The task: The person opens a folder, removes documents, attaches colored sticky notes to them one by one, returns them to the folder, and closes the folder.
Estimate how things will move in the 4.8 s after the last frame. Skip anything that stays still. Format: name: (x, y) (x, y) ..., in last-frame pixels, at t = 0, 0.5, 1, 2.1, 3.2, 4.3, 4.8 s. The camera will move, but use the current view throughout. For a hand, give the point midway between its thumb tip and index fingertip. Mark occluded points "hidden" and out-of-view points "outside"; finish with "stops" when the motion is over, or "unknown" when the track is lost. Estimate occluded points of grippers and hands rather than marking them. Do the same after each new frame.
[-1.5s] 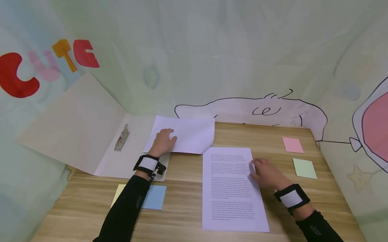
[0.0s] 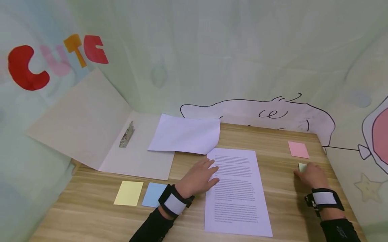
green sticky note pad: (303, 167) (303, 167) (304, 163) (264, 154) (225, 157) (226, 160) (228, 162)
left hand: (210, 172) (211, 174) (213, 175) (221, 170) (217, 151) (216, 148) (219, 156)
right hand: (293, 170) (295, 170) (296, 169) (259, 158) (215, 160) (220, 160) (223, 159)

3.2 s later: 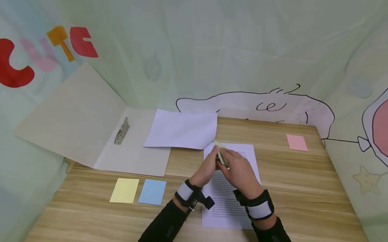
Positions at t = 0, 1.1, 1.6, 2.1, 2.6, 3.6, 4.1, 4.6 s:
green sticky note pad: (221, 154) (222, 157) (224, 159) (225, 161) (225, 163) (217, 161) (181, 169) (156, 174)
single green sticky note: hidden hidden (225, 151) (228, 153) (227, 152) (245, 145) (243, 149) (239, 150)
left hand: (214, 146) (213, 144) (216, 152) (220, 151) (220, 152) (210, 154) (177, 161) (150, 165)
right hand: (211, 156) (217, 156) (219, 155) (221, 155) (223, 152) (238, 149) (233, 151) (232, 155)

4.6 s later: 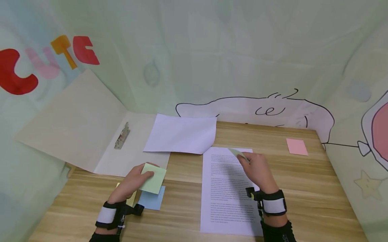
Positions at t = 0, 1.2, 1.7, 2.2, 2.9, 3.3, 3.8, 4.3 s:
green sticky note pad: (153, 178) (95, 190) (98, 191) (94, 191) stops
single green sticky note: (238, 154) (235, 154) (234, 157) (231, 168) (217, 158) (214, 156) stops
left hand: (149, 169) (91, 179) (88, 179) unknown
right hand: (230, 159) (227, 159) (226, 159) (222, 168) (215, 157) (211, 153) (209, 158) (208, 162)

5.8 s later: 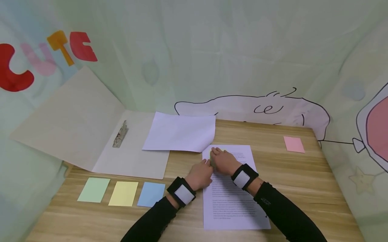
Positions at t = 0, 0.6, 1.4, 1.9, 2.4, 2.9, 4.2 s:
right hand: (205, 157) (209, 157) (220, 156) (242, 147) (265, 140) (277, 147) (280, 150)

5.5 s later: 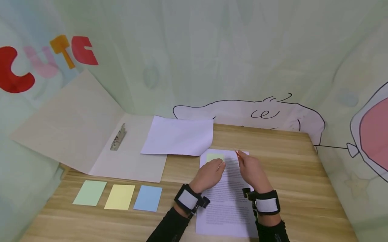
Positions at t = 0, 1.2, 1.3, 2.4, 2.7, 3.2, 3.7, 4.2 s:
pink sticky note pad: (239, 155) (221, 162) (222, 162) (223, 162) (224, 162) (223, 164) (222, 168) (222, 169)
left hand: (217, 165) (211, 152) (212, 152) (214, 149) (216, 153) (215, 156) (220, 157) (219, 160)
right hand: (230, 154) (213, 167) (214, 167) (216, 165) (219, 164) (218, 163) (219, 161) (222, 160)

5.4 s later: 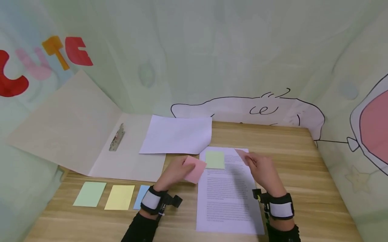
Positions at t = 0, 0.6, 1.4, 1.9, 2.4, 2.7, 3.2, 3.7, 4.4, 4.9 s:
pink sticky note pad: (194, 169) (139, 181) (92, 186) (65, 188) (70, 187) (74, 188) (77, 185) (65, 192) stops
single pink sticky note: (243, 157) (238, 165) (237, 169) (235, 169) (234, 171) (235, 171) (235, 172) (235, 173) (230, 184) (228, 193)
left hand: (187, 164) (131, 176) unknown
right hand: (237, 159) (231, 166) (229, 170) (228, 170) (226, 171) (227, 171) (227, 172) (228, 174) (225, 184) (223, 190)

